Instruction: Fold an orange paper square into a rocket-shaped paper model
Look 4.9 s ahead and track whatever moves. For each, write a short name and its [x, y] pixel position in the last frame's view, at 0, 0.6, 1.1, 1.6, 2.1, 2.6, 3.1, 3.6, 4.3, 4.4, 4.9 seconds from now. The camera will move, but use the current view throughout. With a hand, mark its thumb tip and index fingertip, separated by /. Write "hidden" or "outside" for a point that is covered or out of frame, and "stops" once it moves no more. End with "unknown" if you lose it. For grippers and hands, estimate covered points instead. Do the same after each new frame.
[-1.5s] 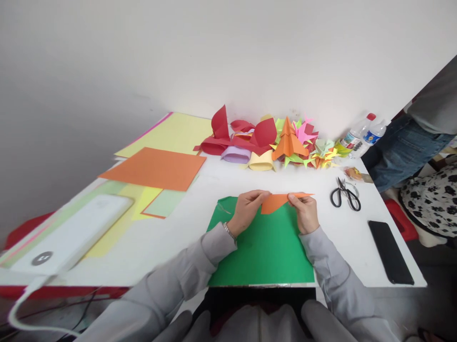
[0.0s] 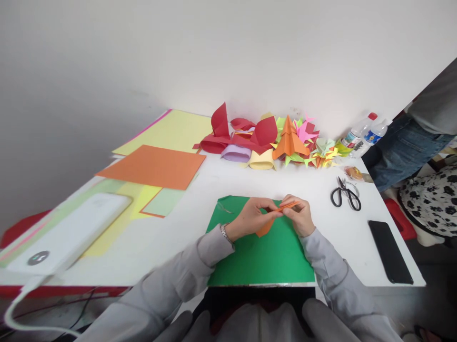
folded orange paper rocket: [274, 215] [274, 216] [273, 221] [269, 225] [268, 227] [269, 226] [269, 226] [270, 230] [267, 231] stops
left hand: [283, 213]/[277, 218] [282, 212]/[277, 219] [285, 215]/[282, 220] [285, 215]/[280, 224] [285, 216]/[280, 225] [285, 217]/[280, 224] [285, 217]/[280, 225] [284, 215]/[281, 223] [283, 214]/[277, 228] stops

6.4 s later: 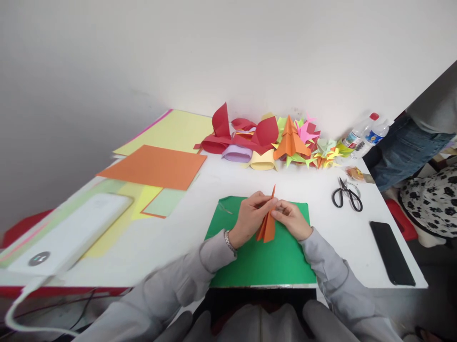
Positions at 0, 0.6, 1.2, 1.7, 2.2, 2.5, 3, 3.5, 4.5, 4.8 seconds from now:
folded orange paper rocket: [269, 220] [277, 223] [281, 232] [275, 239] stops
right hand: [272, 213]/[271, 211] [275, 216]/[271, 211] [279, 213]/[272, 218] [276, 216]/[272, 224] stops

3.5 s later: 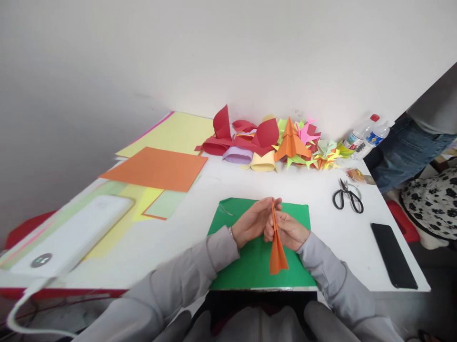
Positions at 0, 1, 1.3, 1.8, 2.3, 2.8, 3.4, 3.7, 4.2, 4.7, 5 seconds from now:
folded orange paper rocket: [276, 241] [276, 241] [276, 241] [277, 240] [277, 239] [279, 235] [284, 232] [284, 234] [284, 236] [283, 210] [277, 204]
left hand: [273, 199]/[274, 203] [275, 203]/[275, 205] [275, 203]/[277, 205] [275, 203]/[279, 206] [276, 205]/[280, 207] [276, 205]/[278, 204] [278, 214]/[282, 211] [278, 213]/[279, 212] [278, 226]/[278, 221] [273, 205]/[272, 203] [278, 209]/[276, 206]
right hand: [277, 217]/[272, 225] [277, 217]/[272, 224] [277, 217]/[272, 224] [278, 216]/[273, 224] [279, 215]/[274, 224] [277, 212]/[270, 221] [280, 212]/[277, 223] [280, 211]/[276, 223] [281, 223]/[276, 228] [301, 193]/[283, 203] [280, 209]/[279, 204]

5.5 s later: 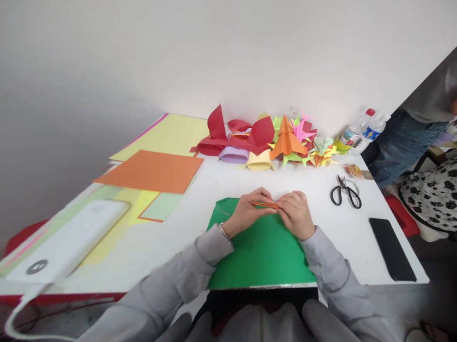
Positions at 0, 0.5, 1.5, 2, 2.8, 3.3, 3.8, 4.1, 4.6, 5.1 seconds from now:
left hand: [277, 212]/[277, 205] [278, 213]/[278, 208] [276, 211]/[275, 208] [279, 216]/[275, 215] [275, 212]/[271, 210] [272, 207]/[267, 206] [269, 201]/[264, 204] [267, 198]/[263, 199] [264, 195]/[261, 197] [269, 201]/[268, 200]
right hand: [277, 207]/[274, 206] [275, 210]/[272, 210] [274, 210]/[272, 206] [275, 212]/[273, 216] [271, 213]/[272, 212] [272, 209]/[271, 211] [273, 209]/[270, 210] [273, 208]/[270, 211] [273, 208]/[270, 210] [273, 208]/[270, 206]

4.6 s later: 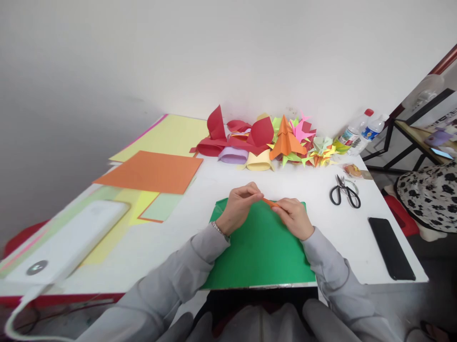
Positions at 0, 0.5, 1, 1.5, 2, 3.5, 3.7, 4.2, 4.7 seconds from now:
folded orange paper rocket: [271, 203] [272, 203] [270, 203] [270, 203] [269, 204] [272, 201] [271, 201] [267, 196] [267, 191]
left hand: [264, 195]/[260, 198] [269, 201]/[267, 200] [273, 207]/[274, 205] [271, 206]/[271, 204] [274, 210]/[274, 206] [270, 197]/[270, 202] [269, 196]/[266, 202] [265, 190]/[262, 195] [265, 185]/[265, 187]
right hand: [272, 208]/[270, 210] [273, 208]/[269, 206] [275, 207]/[270, 207] [274, 207]/[272, 204] [276, 207]/[273, 207] [277, 201]/[277, 204] [274, 206]/[277, 206] [274, 207]/[277, 205] [281, 201]/[280, 190]

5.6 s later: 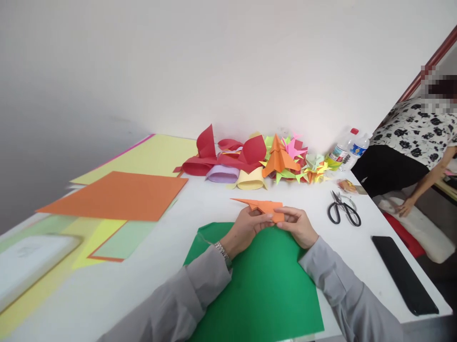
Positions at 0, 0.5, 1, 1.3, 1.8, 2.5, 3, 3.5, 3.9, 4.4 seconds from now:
folded orange paper rocket: [264, 207] [264, 208] [264, 209] [263, 208] [263, 209] [266, 210] [264, 208] [269, 209] [272, 216] [275, 223]
left hand: [275, 215]/[274, 205] [273, 214]/[275, 206] [275, 218]/[274, 204] [275, 213]/[276, 214] [274, 212]/[274, 213] [277, 214]/[277, 214] [272, 209]/[273, 206] [265, 202]/[269, 205] [276, 210]/[279, 215] [280, 215]/[282, 224]
right hand: [277, 226]/[275, 210] [279, 227]/[276, 209] [278, 228]/[275, 212] [280, 221]/[275, 209] [277, 224]/[275, 211] [285, 209]/[278, 204] [283, 211]/[274, 211] [292, 204]/[290, 203] [279, 221]/[274, 220] [280, 221]/[277, 223]

